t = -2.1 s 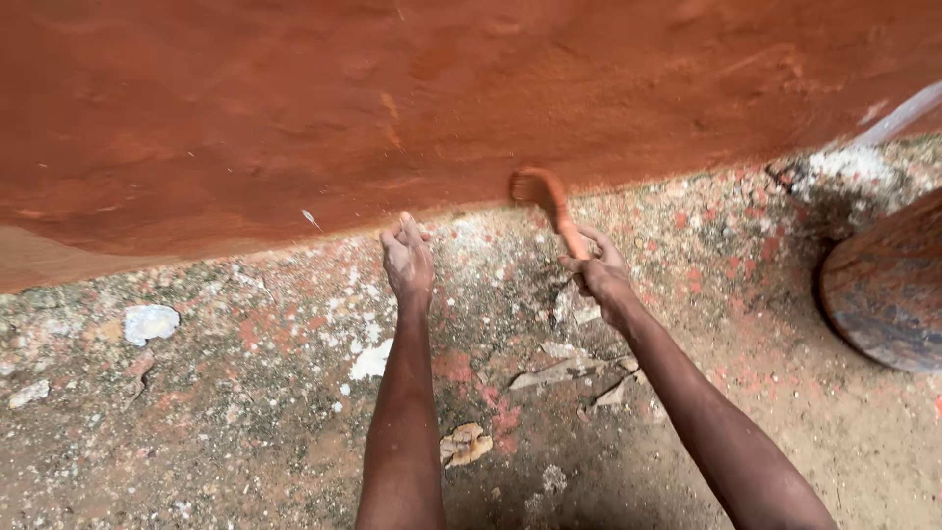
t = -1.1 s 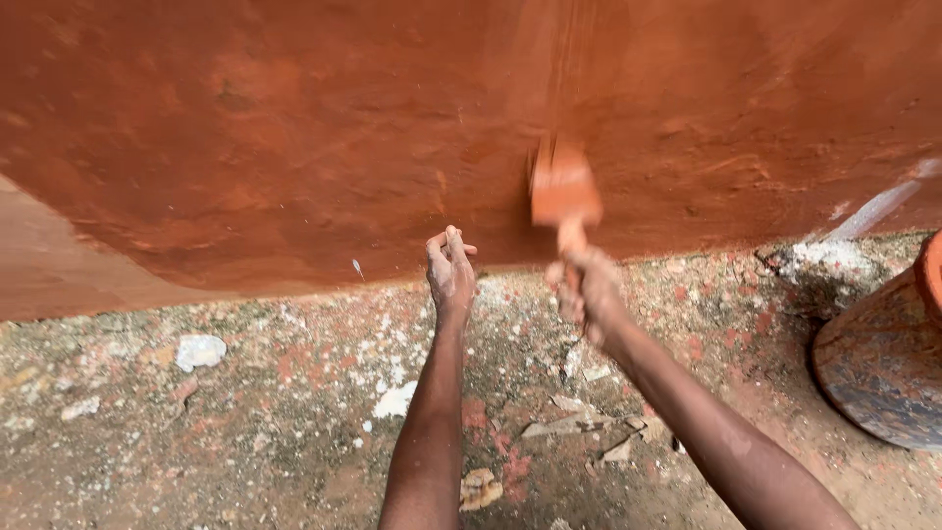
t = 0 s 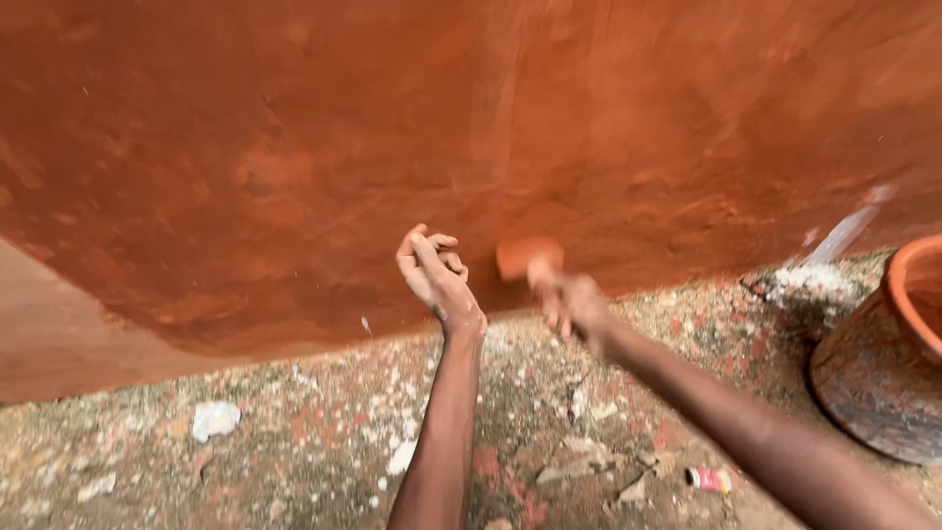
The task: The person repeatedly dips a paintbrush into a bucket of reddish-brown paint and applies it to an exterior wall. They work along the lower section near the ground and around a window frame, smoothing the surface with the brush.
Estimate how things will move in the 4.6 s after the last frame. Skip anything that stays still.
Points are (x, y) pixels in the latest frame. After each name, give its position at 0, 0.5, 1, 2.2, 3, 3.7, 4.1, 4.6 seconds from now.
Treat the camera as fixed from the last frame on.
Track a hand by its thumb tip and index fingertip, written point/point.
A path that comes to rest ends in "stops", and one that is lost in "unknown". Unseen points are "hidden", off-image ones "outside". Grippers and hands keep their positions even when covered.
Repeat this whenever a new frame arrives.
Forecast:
paint-covered wide paintbrush: (537, 266) outside (548, 49) outside (798, 229) (901, 215) outside outside
paint bucket with orange rim: (890, 353) (890, 353) (890, 353) (890, 353) (890, 353) (890, 353) outside outside
left hand: (416, 241)/(427, 232) (414, 212)/(432, 136) (347, 217)/(371, 114) (401, 207)/(435, 150) (695, 307)/(695, 307) outside outside outside
right hand: (548, 272)/(538, 294) (617, 70)/(600, 102) (584, 60)/(549, 60) outside (815, 296)/(805, 281) (941, 278)/(923, 265) outside outside

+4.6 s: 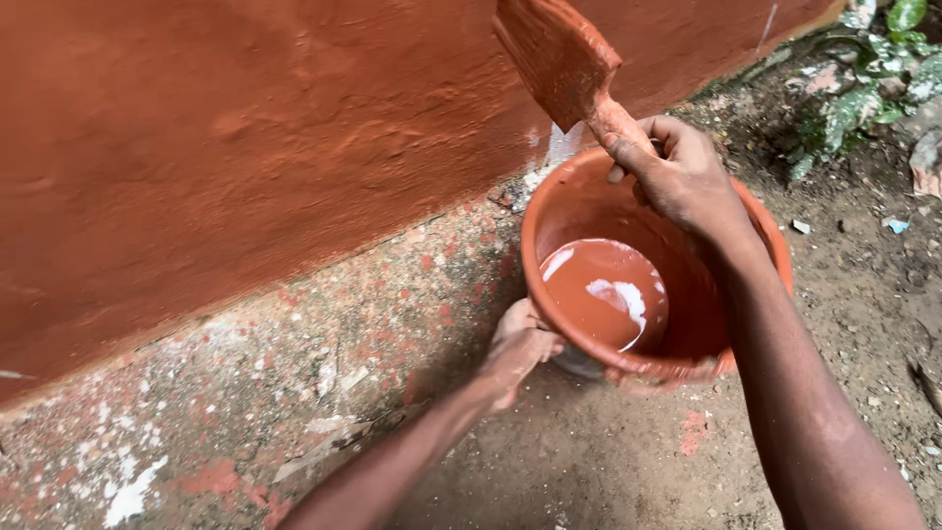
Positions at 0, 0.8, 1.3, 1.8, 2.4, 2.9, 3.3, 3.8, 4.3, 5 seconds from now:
paint-covered wide paintbrush: (586, 91) (284, 287) (314, 453) (317, 375) (545, 250) (527, 207) (594, 174) (608, 156) (597, 161) (520, 209)
paint bucket with orange rim: (648, 272) (170, 484) (164, 425) (272, 419) stops
left hand: (560, 344)/(556, 317) (156, 481)/(184, 457) (156, 426)/(202, 390) (65, 356)/(49, 348) (501, 189)/(511, 210) (566, 203)/(553, 203) (623, 193)/(597, 197) (515, 190)/(513, 209) (488, 200)/(504, 212) (471, 216)/(470, 216)
right hand: (610, 140)/(617, 151) (304, 305)/(323, 288) (345, 466)/(345, 449) (351, 365)/(378, 355) (581, 225)/(567, 229) (560, 239)/(557, 250) (605, 224)/(599, 221) (597, 186)/(595, 189) (581, 187)/(578, 192) (540, 227)/(528, 218)

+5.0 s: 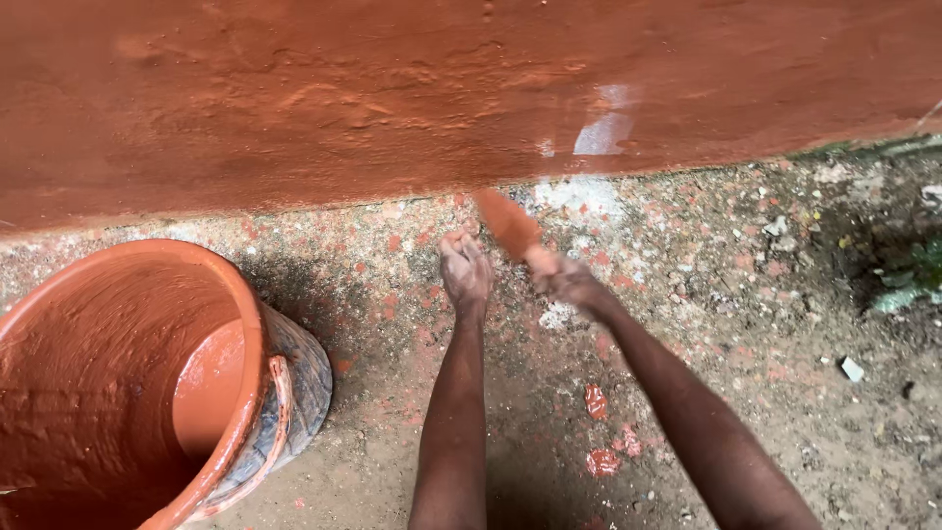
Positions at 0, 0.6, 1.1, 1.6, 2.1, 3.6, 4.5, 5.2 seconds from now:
paint-covered wide paintbrush: (524, 243) (615, 191) (598, 186) (637, 174) (554, 189) (624, 143) (624, 129) (753, 168)
left hand: (463, 233)/(465, 231) (473, 221)/(470, 222) (474, 217)/(470, 217) (469, 213)/(466, 213) (472, 210)/(466, 212) (461, 207)/(452, 206) stops
right hand: (536, 273)/(531, 255) (583, 228)/(586, 236) (586, 229)/(601, 229) (584, 219)/(599, 209) (572, 248)/(580, 206) (586, 212)/(629, 173) (587, 186)/(604, 162) (705, 196)/(747, 171)

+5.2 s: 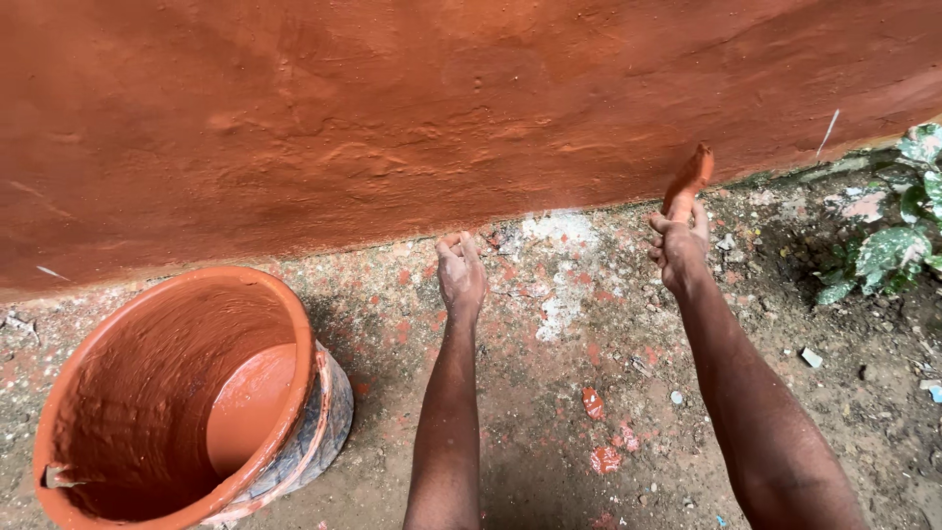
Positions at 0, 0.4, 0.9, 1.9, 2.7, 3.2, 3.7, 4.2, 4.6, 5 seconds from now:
paint-covered wide paintbrush: (686, 188) (478, 194) (695, 195) (674, 177) (510, 171) (697, 153) (513, 165) (705, 139) (465, 158) (601, 105)
left hand: (462, 230)/(459, 235) (470, 228)/(464, 234) (454, 228)/(448, 233) (464, 229)/(458, 233) (456, 228)/(449, 231) (457, 212)/(451, 215) (485, 212)/(485, 212) (488, 212)/(486, 215) (508, 214)/(503, 206) (513, 198)/(509, 199)
right hand: (653, 212)/(684, 192) (485, 246)/(496, 200) (678, 203)/(689, 205) (653, 211)/(675, 198) (520, 229)/(526, 190) (665, 186)/(678, 180) (536, 223)/(535, 184) (664, 174)/(697, 164) (503, 223)/(500, 177) (621, 180)/(619, 149)

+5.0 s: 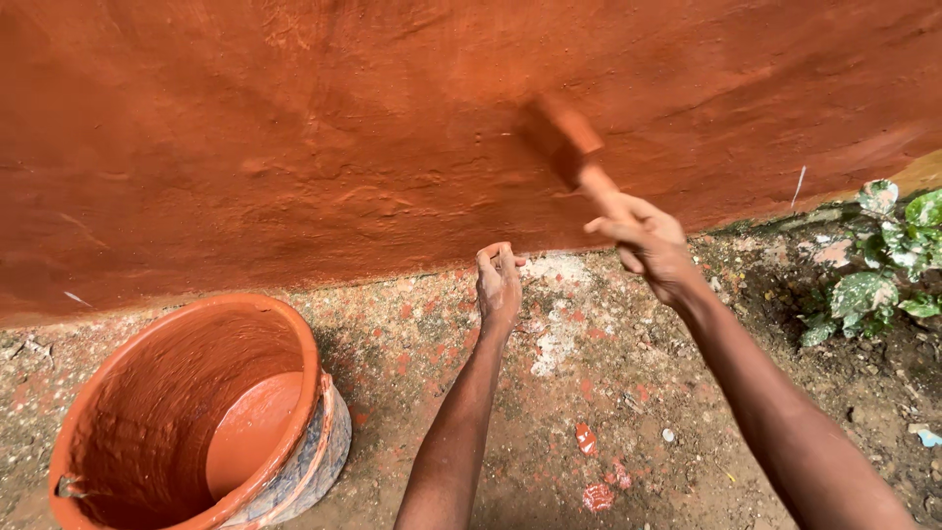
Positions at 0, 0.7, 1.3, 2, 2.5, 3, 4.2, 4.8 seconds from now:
paint-covered wide paintbrush: (583, 160) (734, 107) (785, 243) (716, 247) (719, 219) (682, 227) (797, 249) (654, 218)
left hand: (507, 239)/(504, 240) (499, 238)/(503, 238) (494, 251)/(498, 252) (530, 263)/(532, 263) (566, 260)/(566, 262) (572, 262)/(568, 263) (544, 257)/(533, 262) (561, 252)/(547, 251)
right hand: (601, 226)/(600, 199) (678, 161)/(696, 138) (733, 219)/(729, 210) (698, 240)/(679, 238) (704, 240)/(687, 238) (692, 272)/(694, 256) (784, 258)/(783, 256) (684, 255)/(672, 246)

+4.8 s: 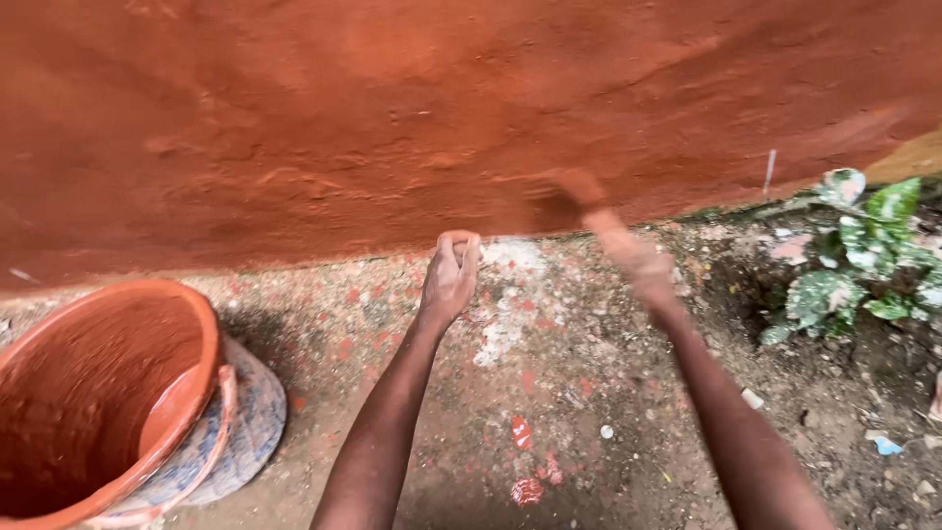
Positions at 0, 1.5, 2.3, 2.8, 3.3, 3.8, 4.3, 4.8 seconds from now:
paint-covered wide paintbrush: (589, 203) (454, 167) (264, 219) (470, 137) (256, 163) (431, 137) (190, 116) (451, 160)
left hand: (476, 239)/(469, 237) (455, 215)/(464, 210) (302, 259)/(270, 230) (463, 218)/(449, 177) (299, 239)/(269, 212) (425, 221)/(425, 178) (261, 198)/(250, 162) (412, 219)/(431, 170)
right hand: (617, 244)/(608, 233) (417, 289)/(450, 221) (441, 270)/(460, 235) (467, 279)/(489, 242) (436, 271)/(458, 235) (460, 270)/(484, 236) (426, 273)/(447, 238) (452, 274)/(477, 239)

